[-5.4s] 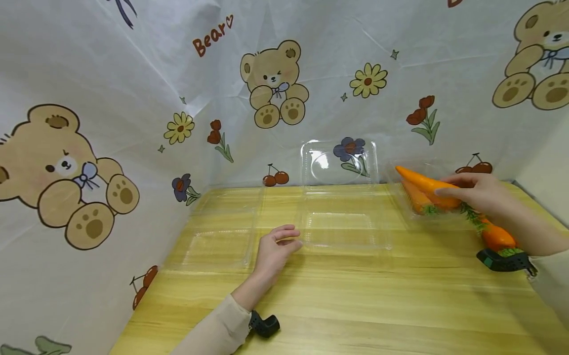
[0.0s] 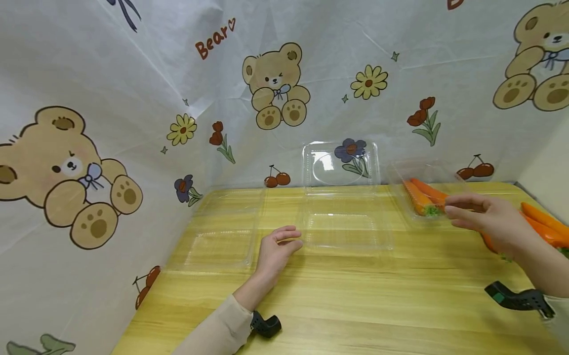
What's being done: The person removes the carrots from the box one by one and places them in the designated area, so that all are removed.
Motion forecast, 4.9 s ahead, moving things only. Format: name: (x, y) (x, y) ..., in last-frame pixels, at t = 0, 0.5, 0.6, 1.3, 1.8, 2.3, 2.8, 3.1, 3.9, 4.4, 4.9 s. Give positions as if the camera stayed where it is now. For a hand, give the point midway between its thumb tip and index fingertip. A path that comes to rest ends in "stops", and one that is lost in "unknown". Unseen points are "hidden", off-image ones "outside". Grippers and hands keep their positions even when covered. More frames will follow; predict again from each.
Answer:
empty clear plastic clamshell box: (345, 210) (345, 210) (345, 210) (345, 212) (339, 214) (330, 216) (317, 219) (305, 221) (296, 226) stops
left hand: (305, 239) (304, 239) (304, 239) (302, 238) (298, 240) (288, 241) (274, 243) (266, 245) (253, 249) (255, 242) (288, 235)
right hand: (448, 209) (407, 222) (401, 224) (393, 228) (388, 230) (378, 231) (364, 232) (355, 233) (343, 237) (351, 238) (372, 235)

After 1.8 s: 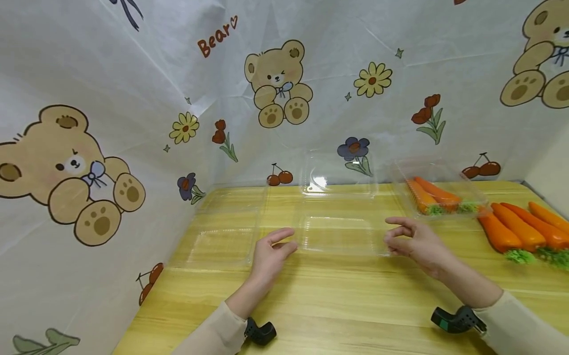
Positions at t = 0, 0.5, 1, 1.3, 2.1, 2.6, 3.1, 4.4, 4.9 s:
empty clear plastic clamshell box: (341, 213) (332, 215) (319, 218) (307, 220) (298, 225) stops
left hand: (299, 239) (289, 240) (276, 242) (267, 244) (254, 247) (256, 241) (290, 234) (374, 217) (393, 206)
right hand: (391, 229) (381, 230) (367, 231) (357, 232) (345, 236) (352, 237) (374, 235) (436, 226) (443, 220)

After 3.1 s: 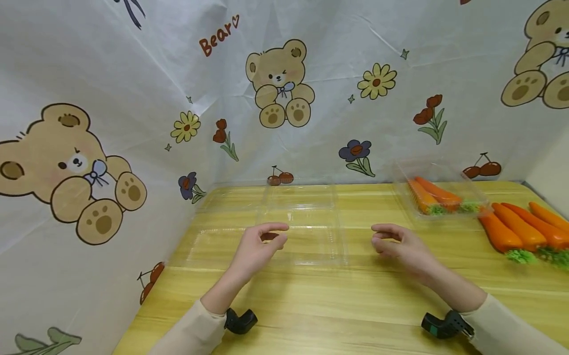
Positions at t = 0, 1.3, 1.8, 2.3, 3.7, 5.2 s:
clear plastic clamshell carrot box: (440, 190) (440, 190) (440, 190) (440, 190) (437, 197) (428, 208)
dark orange toy carrot: (440, 193) (440, 193) (440, 193) (440, 193) (437, 198) (427, 203)
orange toy carrot: (423, 196) (423, 196) (423, 196) (423, 196) (421, 202) (415, 212)
left hand: (291, 233) (376, 216) (395, 206) (403, 197) (401, 194) (391, 203)
right hand: (376, 234) (438, 226) (444, 220) (444, 219) (440, 225) (457, 236)

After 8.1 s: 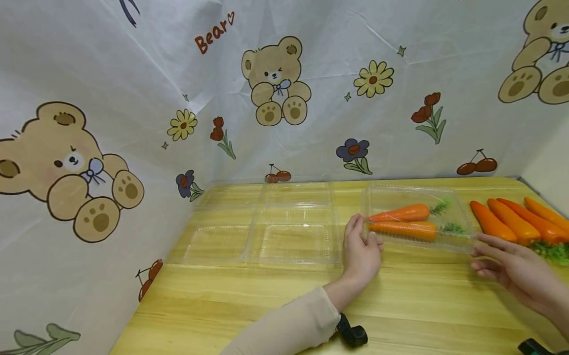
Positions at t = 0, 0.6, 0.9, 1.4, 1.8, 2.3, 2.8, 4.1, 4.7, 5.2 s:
left hand: (372, 224) (374, 228) (375, 230) (375, 232) (378, 232) (378, 232) (379, 232) (379, 229) (387, 240) (387, 240)

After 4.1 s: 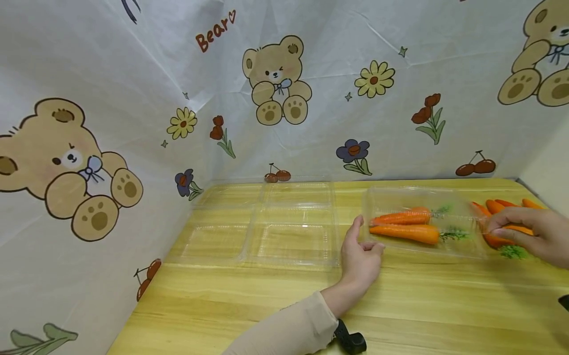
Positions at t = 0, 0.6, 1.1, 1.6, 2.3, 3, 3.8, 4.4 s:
clear plastic clamshell carrot box: (421, 217) (422, 216) (422, 210) (421, 205) (418, 200) (412, 199) stops
left hand: (379, 230) (387, 240) stops
right hand: (496, 232) (503, 206) (505, 175) (491, 156) (469, 155) (454, 161) (451, 176) (451, 173)

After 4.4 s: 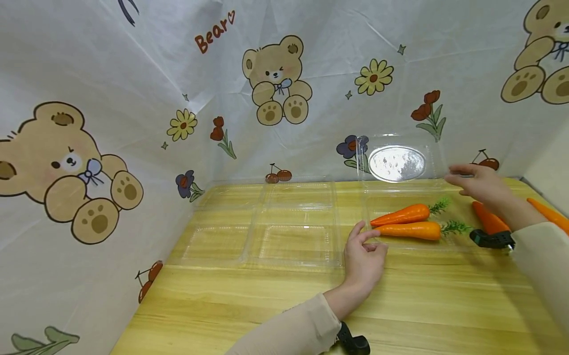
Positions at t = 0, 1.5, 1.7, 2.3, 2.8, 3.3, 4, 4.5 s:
dark orange toy carrot: (405, 215) (403, 216) (403, 218) (402, 219) (403, 220) (405, 212) (431, 197) (449, 203)
right hand: (453, 172) (413, 212) (412, 217) (410, 220) (413, 223) (416, 216) (438, 201) (459, 206)

